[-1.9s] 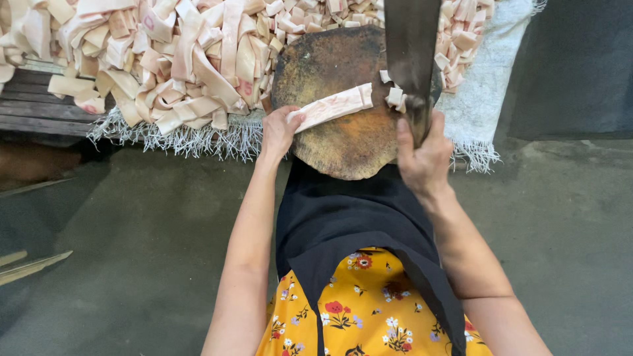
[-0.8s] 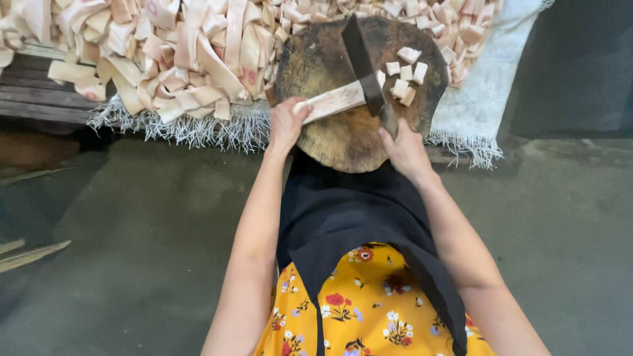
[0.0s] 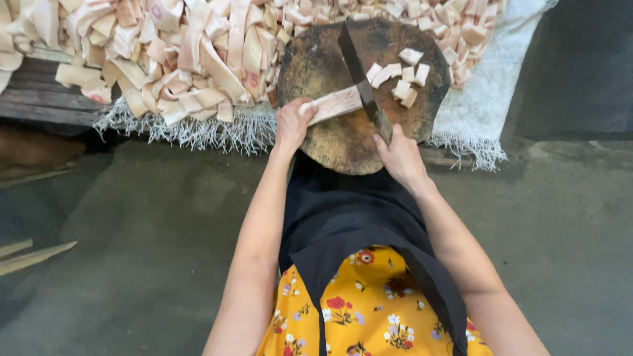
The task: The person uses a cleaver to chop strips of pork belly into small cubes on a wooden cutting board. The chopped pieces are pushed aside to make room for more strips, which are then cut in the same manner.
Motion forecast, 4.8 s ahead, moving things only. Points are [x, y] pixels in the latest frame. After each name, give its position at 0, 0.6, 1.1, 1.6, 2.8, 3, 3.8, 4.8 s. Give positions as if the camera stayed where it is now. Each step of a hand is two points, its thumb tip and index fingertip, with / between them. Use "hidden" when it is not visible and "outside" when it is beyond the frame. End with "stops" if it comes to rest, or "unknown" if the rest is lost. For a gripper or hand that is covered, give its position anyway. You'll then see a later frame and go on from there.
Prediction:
steel cleaver: [360, 75] [357, 78] [402, 53] [375, 76] [380, 64] [366, 76] [360, 80] [384, 79]
thick pork belly strip: [332, 104] [335, 105] [339, 107] [336, 108] [348, 103] [342, 99] [335, 107] [341, 105]
left hand: [314, 111]/[310, 104] [321, 109]/[316, 103] [326, 108]/[320, 102] [327, 107]/[321, 101] [337, 102]/[331, 97] [336, 102]/[329, 97] [321, 114]/[314, 105] [324, 108]/[320, 102]
right hand: [376, 136]/[389, 134] [372, 135]/[387, 131] [402, 121]/[410, 114] [392, 132]/[393, 134] [388, 135]/[402, 121] [381, 138]/[392, 136] [377, 139]/[390, 138] [398, 132]/[397, 134]

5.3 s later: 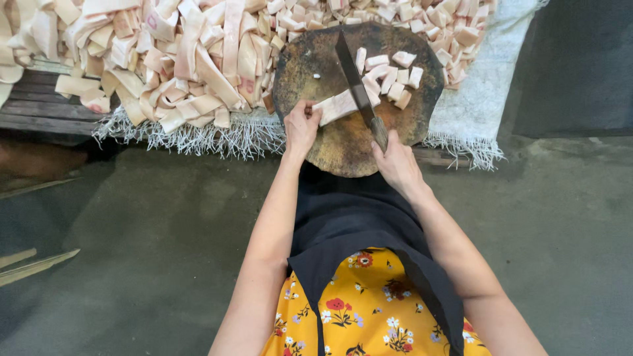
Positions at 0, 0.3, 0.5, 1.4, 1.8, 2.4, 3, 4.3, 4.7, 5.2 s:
steel cleaver: [356, 84] [366, 64] [400, 58] [370, 58] [351, 79] [415, 53] [364, 99] [361, 85] [363, 66] [377, 61]
thick pork belly strip: [335, 106] [334, 103] [335, 103] [332, 106] [326, 104] [347, 97] [347, 100] [350, 108] [350, 116] [353, 112]
left hand: [318, 109]/[313, 103] [317, 106]/[313, 99] [320, 104]/[315, 98] [318, 109]/[315, 102] [313, 105]/[310, 99] [335, 95]/[332, 91] [336, 102]/[333, 95] [343, 106]/[339, 103] [341, 114]/[334, 111] [356, 127]/[343, 102]
right hand: [373, 137]/[388, 134] [383, 134]/[391, 133] [388, 132]/[400, 120] [375, 135]/[388, 129] [373, 140]/[384, 141] [393, 125]/[404, 118] [386, 152]/[402, 145] [379, 141]/[392, 139] [378, 120]/[387, 121] [390, 135]/[402, 125]

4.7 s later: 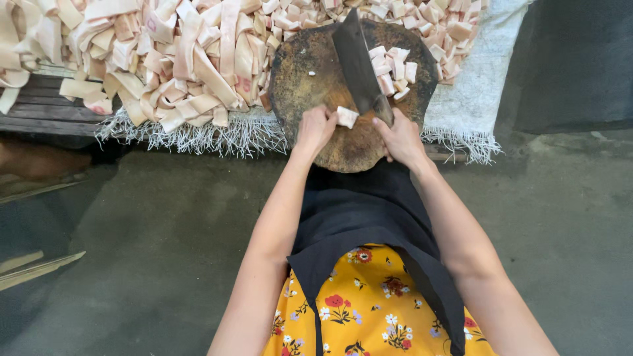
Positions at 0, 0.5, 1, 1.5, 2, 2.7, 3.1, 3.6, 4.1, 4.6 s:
steel cleaver: [357, 67] [370, 62] [351, 95] [366, 61] [365, 96] [380, 77] [377, 71] [356, 87] [390, 60] [358, 86]
thick pork belly strip: [346, 117] [349, 113] [344, 121] [339, 89] hidden hidden hidden hidden hidden hidden
short pork belly strip: hidden hidden hidden hidden [203, 83] [309, 69] [345, 114] [340, 115] stops
small heap of chopped pork cubes: [393, 71] [393, 71] [393, 71] [393, 71] [364, 82] [383, 72] [365, 75] stops
left hand: [337, 115]/[330, 113] [352, 128]/[339, 103] [346, 117]/[338, 109] [323, 109]/[317, 88] [229, 89]/[198, 84] [300, 91]/[304, 80] [321, 120]/[318, 115] [321, 121]/[316, 116] [325, 118]/[320, 113] [326, 118]/[323, 112]
right hand: [373, 121]/[382, 122] [384, 134]/[396, 124] [370, 148]/[382, 142] [381, 139]/[391, 133] [386, 152]/[400, 146] [390, 135]/[403, 136] [391, 133]/[401, 131] [376, 143]/[390, 139] [385, 131]/[395, 127] [377, 142]/[386, 141]

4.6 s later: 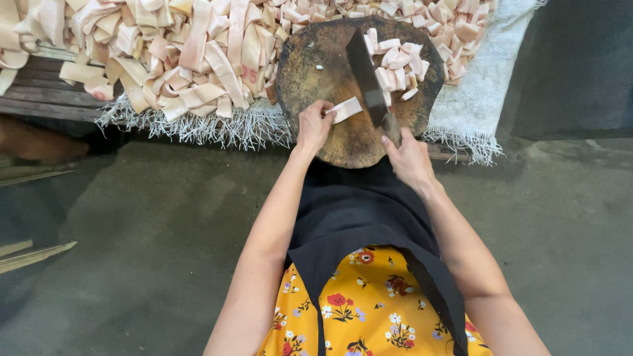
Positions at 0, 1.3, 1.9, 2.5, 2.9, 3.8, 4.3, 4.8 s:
steel cleaver: [368, 81] [345, 88] [336, 108] [380, 89] [382, 85] [354, 90] [405, 60] [366, 86]
narrow pork belly strip: hidden hidden [192, 98] [188, 102] [347, 104] [335, 117] [341, 114] [331, 117]
small heap of chopped pork cubes: [398, 66] [398, 66] [398, 66] [376, 73] stops
left hand: [332, 113]/[329, 107] [339, 109]/[336, 101] [257, 103]/[248, 91] [202, 95]/[201, 88] [324, 94]/[319, 90] [309, 123]/[306, 118] [321, 119]/[317, 114] [317, 119]/[313, 114]
right hand: [384, 139]/[393, 138] [368, 140]/[381, 138] [368, 162]/[378, 161] [392, 146]/[400, 150] [392, 141]/[401, 142] [371, 144]/[389, 141] [396, 131]/[406, 127] [380, 138]/[387, 141]

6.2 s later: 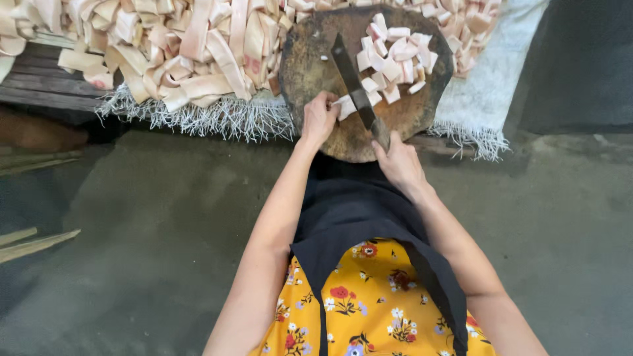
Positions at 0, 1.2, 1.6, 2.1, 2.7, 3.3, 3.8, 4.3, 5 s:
steel cleaver: [353, 85] [362, 65] [362, 96] [377, 79] [377, 62] [362, 82] [350, 86] [381, 56] [369, 71]
long pale pork belly strip: [226, 63] [226, 63] [217, 67] [276, 79] [335, 113] [330, 116] [334, 114] stops
small heap of chopped pork cubes: [396, 59] [396, 59] [396, 59] [379, 66] [389, 67] stops
left hand: [336, 109]/[333, 102] [322, 96]/[319, 83] [232, 84]/[211, 77] [276, 74]/[280, 77] [312, 121]/[306, 113] [308, 122]/[303, 116] [314, 119]/[310, 114] [319, 116]/[315, 110] [324, 116]/[320, 108]
right hand: [373, 146]/[387, 146] [380, 145]/[389, 138] [383, 150]/[395, 149] [390, 137]/[400, 141] [391, 132]/[403, 126] [381, 140]/[390, 143] [368, 140]/[385, 137] [393, 124]/[401, 124] [385, 134]/[393, 137]

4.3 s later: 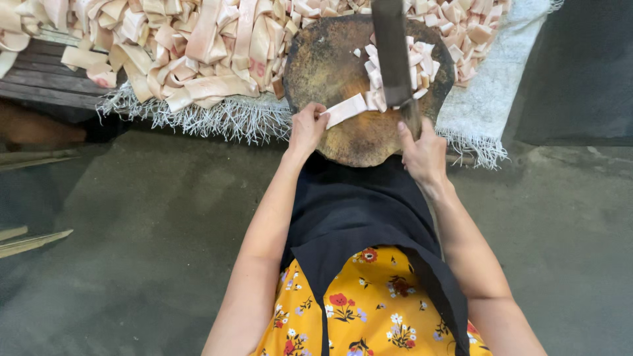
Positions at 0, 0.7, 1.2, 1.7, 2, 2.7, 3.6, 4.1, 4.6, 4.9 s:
steel cleaver: [393, 57] [379, 72] [350, 89] [393, 61] [347, 87] [350, 118] [385, 84] [383, 79] [388, 62] [362, 98]
wide pork belly strip: [213, 87] [213, 87] [213, 87] [213, 87] [213, 87] [213, 87] [216, 97] [340, 122] [338, 116] [338, 124]
small heap of chopped pork cubes: [411, 67] [411, 67] [411, 67] [411, 67] [411, 67] [411, 67] [399, 74] [411, 71] stops
left hand: [326, 115]/[322, 109] [331, 115]/[327, 108] [332, 115]/[327, 110] [337, 109]/[334, 103] [341, 111]/[336, 103] [253, 97]/[245, 82] [228, 91]/[220, 84] [327, 122]/[318, 114] [317, 122]/[311, 117] [319, 122]/[312, 118]
right hand: [401, 126]/[408, 126] [392, 135]/[399, 138] [369, 148]/[386, 146] [390, 140]/[401, 130] [371, 143]/[385, 143] [383, 168]/[395, 166] [396, 141]/[404, 146] [395, 140]/[405, 143] [401, 140]/[413, 133] [379, 146]/[395, 141]

